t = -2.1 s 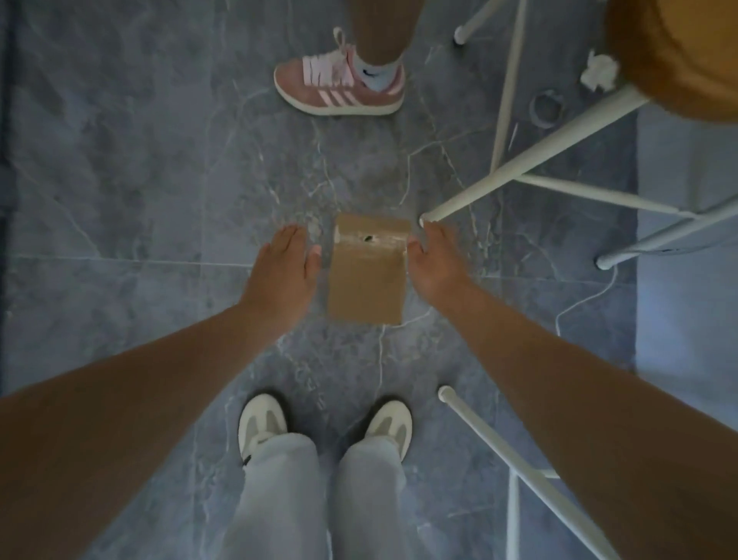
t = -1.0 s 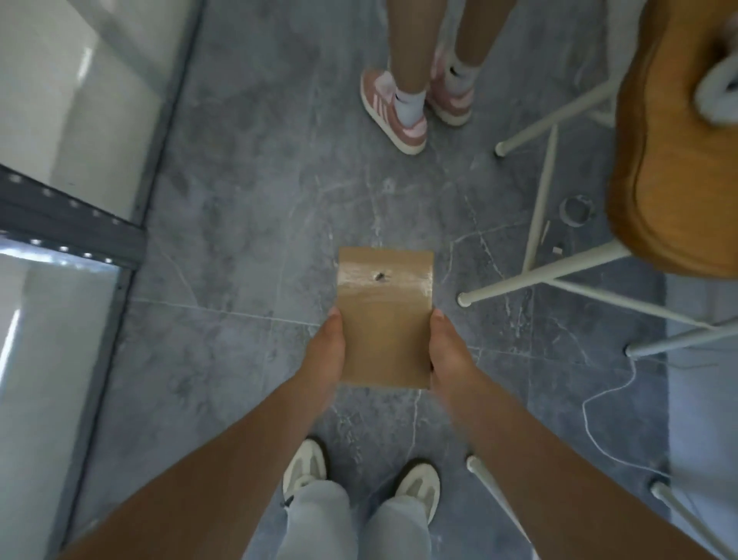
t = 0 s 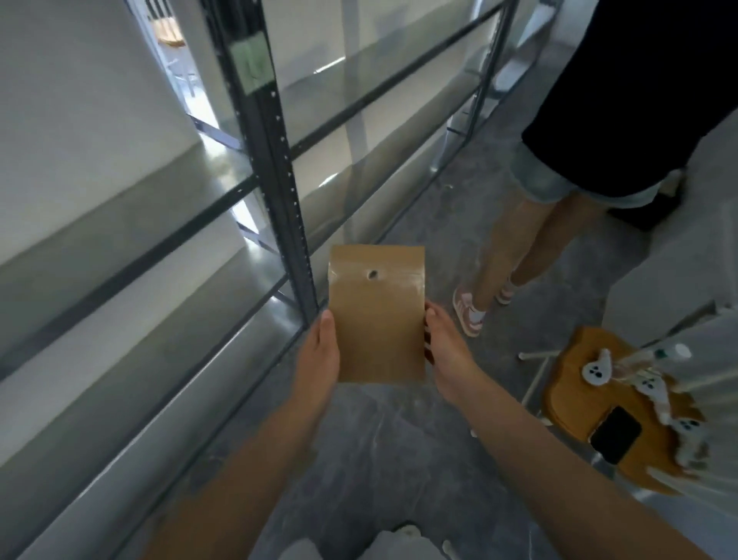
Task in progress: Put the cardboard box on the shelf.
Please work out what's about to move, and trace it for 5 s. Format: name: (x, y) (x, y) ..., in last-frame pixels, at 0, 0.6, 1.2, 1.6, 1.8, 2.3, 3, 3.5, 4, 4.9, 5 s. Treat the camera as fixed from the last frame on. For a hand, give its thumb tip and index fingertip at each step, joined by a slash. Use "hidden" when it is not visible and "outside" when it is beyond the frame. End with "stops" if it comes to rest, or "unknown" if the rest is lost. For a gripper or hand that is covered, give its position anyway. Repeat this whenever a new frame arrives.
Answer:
taped brown cardboard box with green note: (377, 313) outside outside outside outside hidden hidden hidden outside outside outside
left hand: (324, 310)/(332, 309) outside unknown
right hand: (430, 310)/(415, 300) (26, 307)/(6, 296) outside outside outside unknown

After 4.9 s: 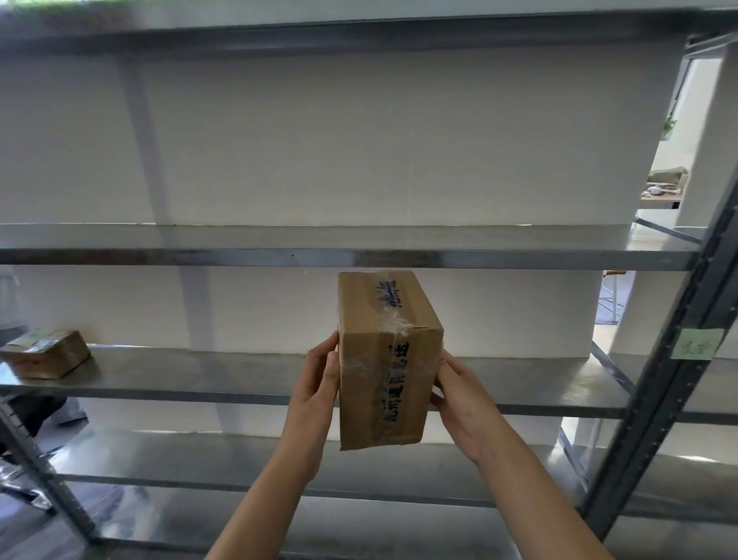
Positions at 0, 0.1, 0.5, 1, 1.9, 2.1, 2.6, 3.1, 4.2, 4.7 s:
taped brown cardboard box with green note: (387, 358) (384, 355) (370, 350) (359, 349) (342, 381) (357, 384) (356, 378) (370, 392) (384, 372) (395, 367)
left hand: (335, 353)/(345, 336) (328, 352)/(337, 331) (316, 358)/(321, 333) (301, 362)/(312, 335) (287, 367)/(308, 363) (299, 376)/(317, 367) (335, 427)/(319, 371) (380, 454)/(337, 372) (312, 387)/(309, 387) (367, 462)/(327, 374)
right hand: (428, 342)/(400, 347) (423, 339)/(397, 350) (409, 347)/(390, 340) (399, 342)/(382, 348) (392, 360)/(375, 347) (403, 359)/(383, 361) (400, 373)/(394, 335) (418, 409)/(429, 324) (439, 361)/(454, 343) (463, 340)/(468, 343)

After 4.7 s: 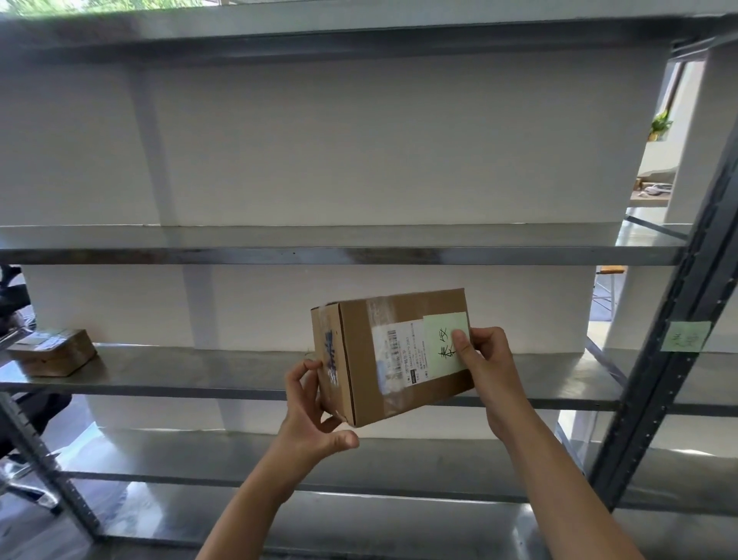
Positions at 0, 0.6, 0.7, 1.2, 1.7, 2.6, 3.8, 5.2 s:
taped brown cardboard box with green note: (392, 356) (352, 337) (344, 335) (350, 343) (343, 329) (285, 329) outside outside
left hand: (366, 441)/(328, 362) (296, 385)/(277, 341) (286, 375)/(267, 343) (291, 348)/(287, 348) (303, 361)/(296, 347) (232, 358)/(239, 338) outside outside
right hand: (457, 330)/(462, 333) (409, 357)/(426, 308) (405, 353)/(421, 311) (404, 338)/(405, 319) (425, 325)/(397, 320) (341, 317)/(328, 290) outside outside

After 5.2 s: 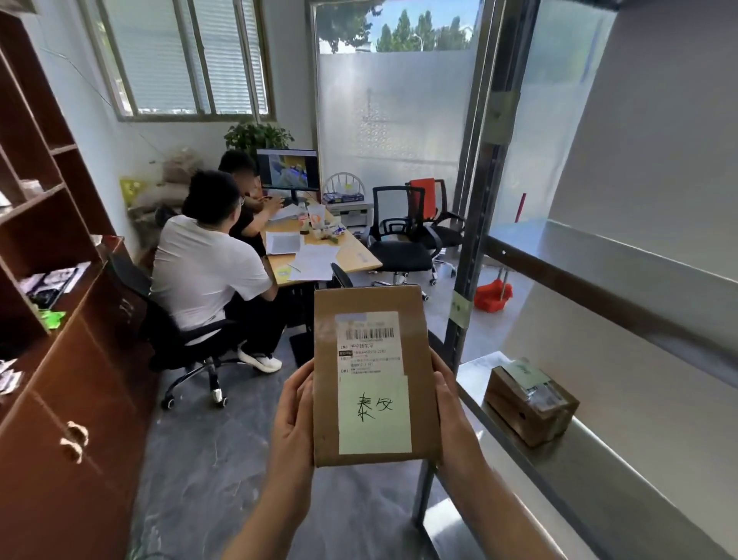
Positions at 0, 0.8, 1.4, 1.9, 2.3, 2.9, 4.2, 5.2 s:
taped brown cardboard box with green note: (376, 376) (339, 295) (396, 247) (404, 228) (408, 215) (420, 225) (552, 181) (580, 222)
left hand: (315, 382)/(322, 361) (293, 289)/(304, 280) (363, 241)/(372, 236) (377, 226)/(389, 221) (382, 211)/(397, 204) (395, 218)/(414, 212) (504, 185)/(523, 164) (538, 197)/(558, 201)
right hand: (431, 372)/(419, 348) (384, 302)/(379, 284) (429, 248)/(430, 236) (427, 228)/(436, 217) (426, 219)/(440, 208) (433, 236)/(453, 223) (589, 180)/(607, 168) (633, 216)/(612, 208)

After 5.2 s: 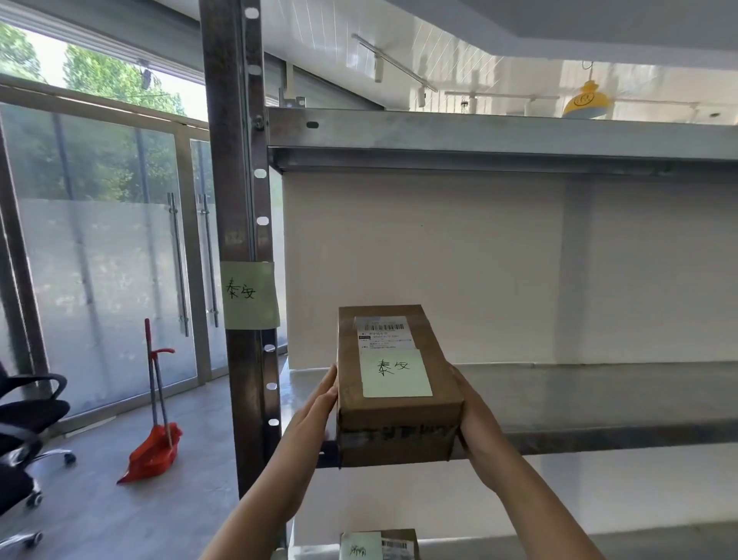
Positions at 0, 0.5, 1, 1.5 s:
left hand: (336, 374)/(340, 364) (333, 372)/(345, 365) (330, 366)/(349, 364) (320, 351)/(332, 337)

